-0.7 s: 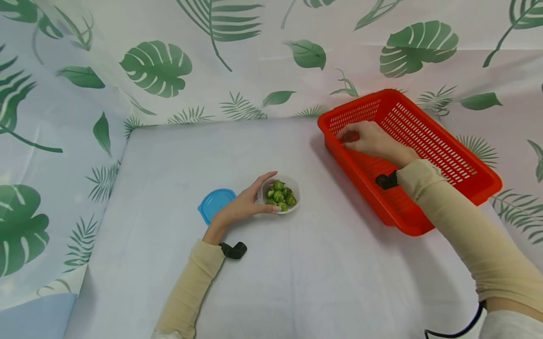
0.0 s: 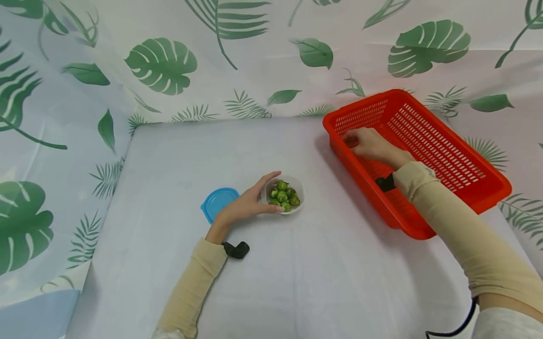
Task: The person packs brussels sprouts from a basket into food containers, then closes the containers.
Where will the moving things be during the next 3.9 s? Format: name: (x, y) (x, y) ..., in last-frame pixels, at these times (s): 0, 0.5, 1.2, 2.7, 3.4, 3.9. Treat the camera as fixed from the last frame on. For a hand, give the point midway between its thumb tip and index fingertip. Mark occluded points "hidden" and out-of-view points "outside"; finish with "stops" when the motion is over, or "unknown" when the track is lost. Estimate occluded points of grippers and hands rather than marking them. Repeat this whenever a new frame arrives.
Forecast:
light green brussels sprout: hidden (350, 143) (350, 144) (353, 133) (345, 134) (334, 139)
right hand: (354, 146) (350, 148) (356, 145) (359, 135) (351, 134) (340, 140)

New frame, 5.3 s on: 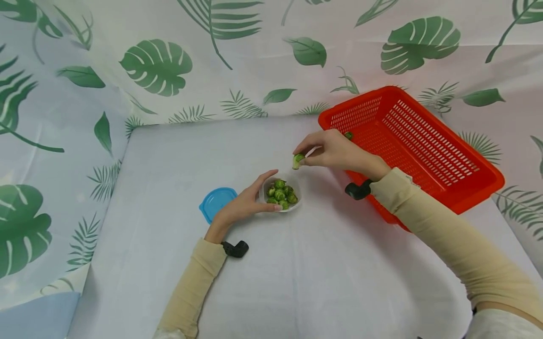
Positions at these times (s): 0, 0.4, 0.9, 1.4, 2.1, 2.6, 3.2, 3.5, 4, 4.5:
light green brussels sprout: (298, 161) (292, 169) (283, 177) (275, 185) (271, 190) stops
right hand: (306, 160) (301, 168) (291, 177) (284, 184) (281, 189) (279, 189) (280, 189) (280, 189) (284, 183) (296, 181)

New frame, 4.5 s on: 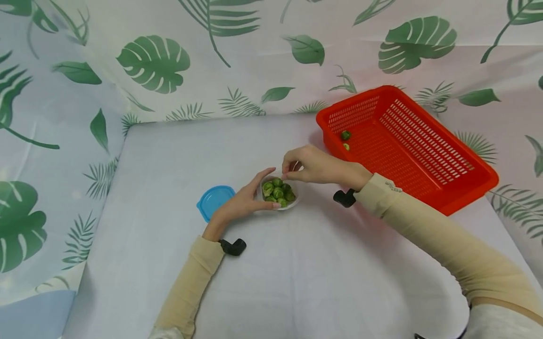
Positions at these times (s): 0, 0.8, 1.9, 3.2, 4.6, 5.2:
brussels sprout with pale end: (346, 147) (346, 147) (346, 147) (346, 145) (349, 137) (332, 147)
right hand: (294, 179) (321, 155) (355, 139) (353, 147) (357, 134) (339, 144)

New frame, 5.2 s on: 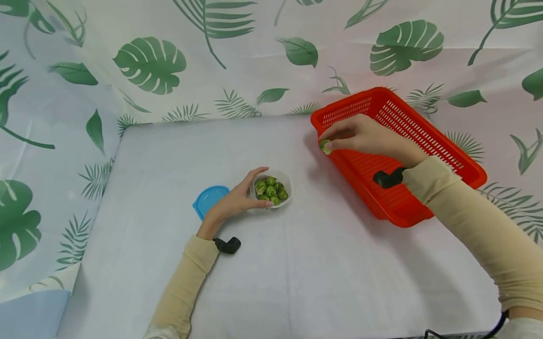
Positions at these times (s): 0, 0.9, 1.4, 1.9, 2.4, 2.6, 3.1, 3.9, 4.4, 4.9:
brussels sprout with pale end: (326, 146) (301, 161) (289, 172) (282, 176) (279, 181) stops
right hand: (333, 143) (308, 159) (295, 169) (288, 176) (284, 182) (283, 184) (286, 185) (287, 185) (288, 184) (294, 176)

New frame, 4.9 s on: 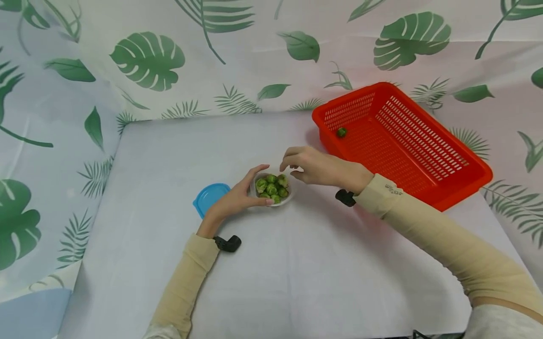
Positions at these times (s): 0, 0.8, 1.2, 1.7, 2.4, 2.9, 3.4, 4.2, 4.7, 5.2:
right hand: (296, 175) (316, 153) (326, 143) (340, 135) (352, 129) stops

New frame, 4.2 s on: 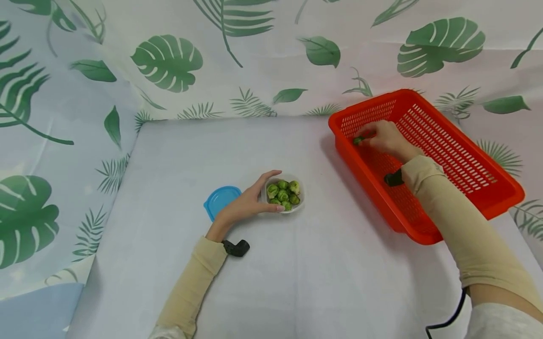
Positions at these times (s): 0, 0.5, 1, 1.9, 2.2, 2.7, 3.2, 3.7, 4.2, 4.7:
dark green brussels sprout: (358, 141) (358, 142) (361, 139) (366, 132) (361, 133) (349, 142) (336, 153) (322, 165) (313, 178) (300, 191)
right hand: (365, 140) (365, 141) (366, 139) (370, 132) (367, 134) (354, 139) (344, 152) (329, 166) (319, 176) (308, 188)

